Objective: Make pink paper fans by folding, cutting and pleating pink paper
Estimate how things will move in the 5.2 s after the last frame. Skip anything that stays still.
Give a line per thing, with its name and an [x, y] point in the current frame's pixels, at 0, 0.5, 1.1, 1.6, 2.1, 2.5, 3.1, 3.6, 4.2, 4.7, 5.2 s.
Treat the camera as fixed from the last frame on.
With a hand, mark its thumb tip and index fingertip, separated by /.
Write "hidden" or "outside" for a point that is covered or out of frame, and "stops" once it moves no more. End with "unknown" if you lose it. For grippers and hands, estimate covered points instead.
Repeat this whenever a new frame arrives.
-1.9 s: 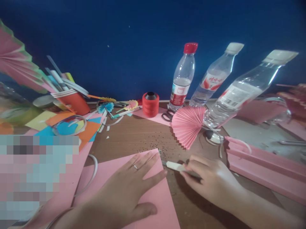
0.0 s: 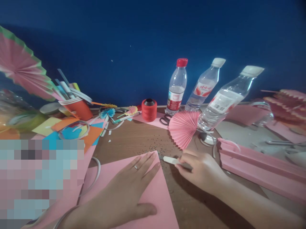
white-handled knife: [167, 159] [165, 157] [165, 156] [164, 155] [167, 144] [172, 149] stops
large pink paper sheet: [141, 197] [141, 197] [141, 198] [142, 198] [142, 198] [133, 209] [136, 213] [136, 219] [136, 217] [131, 208] [137, 213]
narrow pink paper strip: hidden hidden hidden hidden hidden [185, 219] [216, 216] [226, 228] [255, 189] stops
left hand: [148, 207]/[158, 163] [150, 207]/[160, 164] [151, 207]/[160, 163] [149, 207]/[160, 163] [152, 208]/[160, 164] [152, 185]/[148, 154] [151, 187]/[150, 157] [152, 187]/[168, 179] [148, 186]/[156, 158] [142, 178]/[136, 150] [147, 185]/[148, 165]
right hand: [180, 162]/[183, 167] [178, 160]/[181, 165] [177, 160]/[180, 165] [176, 159]/[178, 164] [178, 152]/[178, 152] [176, 209]/[176, 189] [192, 204]/[184, 171] [222, 226]/[212, 219] [171, 173]/[164, 156] [158, 206]/[158, 162] [164, 177]/[161, 157]

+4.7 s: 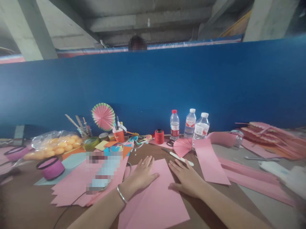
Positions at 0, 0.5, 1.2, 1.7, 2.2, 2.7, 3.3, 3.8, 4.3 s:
large pink paper sheet: [152, 194] [156, 196] [164, 196] [162, 183] [160, 187] [162, 187] [162, 186] [164, 179] [163, 159]
left hand: [158, 174]/[154, 159] [162, 175]/[162, 166] [153, 175]/[151, 165] [148, 161]/[152, 163] [154, 174]/[157, 172] [163, 177]/[169, 166] [163, 169]/[165, 168] [162, 166]/[162, 159] unknown
right hand: [169, 188]/[168, 165] [171, 173]/[169, 162] [177, 170]/[172, 158] [173, 169]/[169, 154] [166, 181]/[160, 178] [171, 180]/[165, 177] [169, 184]/[161, 177] [181, 158]/[176, 150] [176, 168]/[174, 164]

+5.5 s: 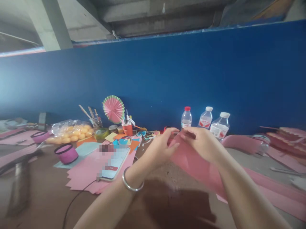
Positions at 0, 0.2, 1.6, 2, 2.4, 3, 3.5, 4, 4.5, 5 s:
large pink paper sheet: [198, 165] [201, 164] [166, 165] [173, 161] [175, 159] [173, 160] [173, 161] [174, 162] [172, 165] [161, 145]
left hand: [176, 143]/[179, 132] [166, 134]/[169, 128] [159, 146]/[165, 149] [164, 140]/[165, 141] [166, 138]/[168, 141] [166, 139]/[169, 142] [166, 140]/[168, 142] [163, 138]/[165, 138] [161, 141]/[168, 144] [128, 123]/[137, 121]
right hand: [184, 134]/[181, 138] [189, 139]/[184, 141] unknown

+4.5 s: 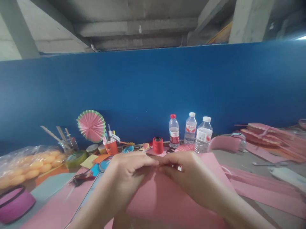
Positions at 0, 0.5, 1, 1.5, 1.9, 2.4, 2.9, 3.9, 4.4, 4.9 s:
large pink paper sheet: [167, 197] [150, 172] [145, 162] [143, 160] [143, 158] [143, 158] [143, 159] [171, 159] [171, 159] [169, 206]
left hand: [150, 165]/[158, 169] [105, 148]/[117, 144] [100, 144]/[109, 142] [100, 140]/[108, 139] [97, 142]/[108, 141] [100, 145]/[107, 141] [104, 143]/[109, 141] [127, 155]/[132, 150] [128, 152]/[135, 150] [137, 215]/[145, 225]
right hand: [165, 166]/[158, 174] [188, 143]/[186, 146] [189, 136]/[187, 131] [189, 133]/[182, 129] [187, 134]/[183, 133] [187, 133]/[182, 132] [187, 133]/[182, 132] [197, 126]/[196, 127] [196, 128]/[196, 128] [208, 217]/[204, 225]

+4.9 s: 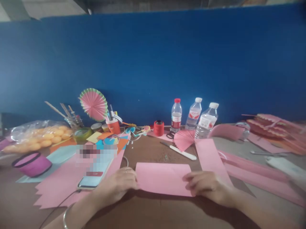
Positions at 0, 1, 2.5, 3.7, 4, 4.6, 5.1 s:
left hand: [135, 182]/[142, 190] [155, 193]/[165, 183] [157, 196]/[168, 182] [156, 195]/[169, 183] [156, 195]/[167, 184] stops
right hand: [197, 190]/[193, 195] [172, 192]/[163, 174] [173, 199]/[164, 169] [175, 193]/[165, 168] [175, 192]/[162, 167] [171, 196]/[162, 168] [172, 192]/[162, 167]

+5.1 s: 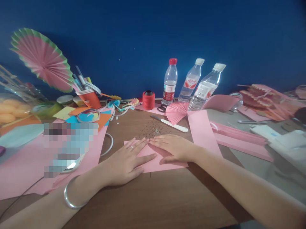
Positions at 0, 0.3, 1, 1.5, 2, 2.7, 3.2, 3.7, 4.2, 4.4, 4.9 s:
large pink paper sheet: [155, 155] [156, 156] [152, 157] [150, 157] [153, 157] [153, 155] [148, 136] [146, 152] [147, 156] [145, 170] [154, 159]
left hand: [142, 168]/[154, 156] [142, 168]/[153, 153] [136, 163]/[143, 145] [126, 161]/[134, 143] [126, 162]/[130, 142] [129, 154]/[134, 137] [132, 140]/[132, 143] [137, 149]/[136, 161] [138, 150]/[132, 163] [136, 157]/[134, 165] [126, 147]/[122, 159]
right hand: [160, 164]/[150, 142] [161, 166]/[152, 141] [164, 165]/[155, 142] [164, 164]/[156, 143] [173, 163]/[165, 140] [180, 165]/[172, 137] unknown

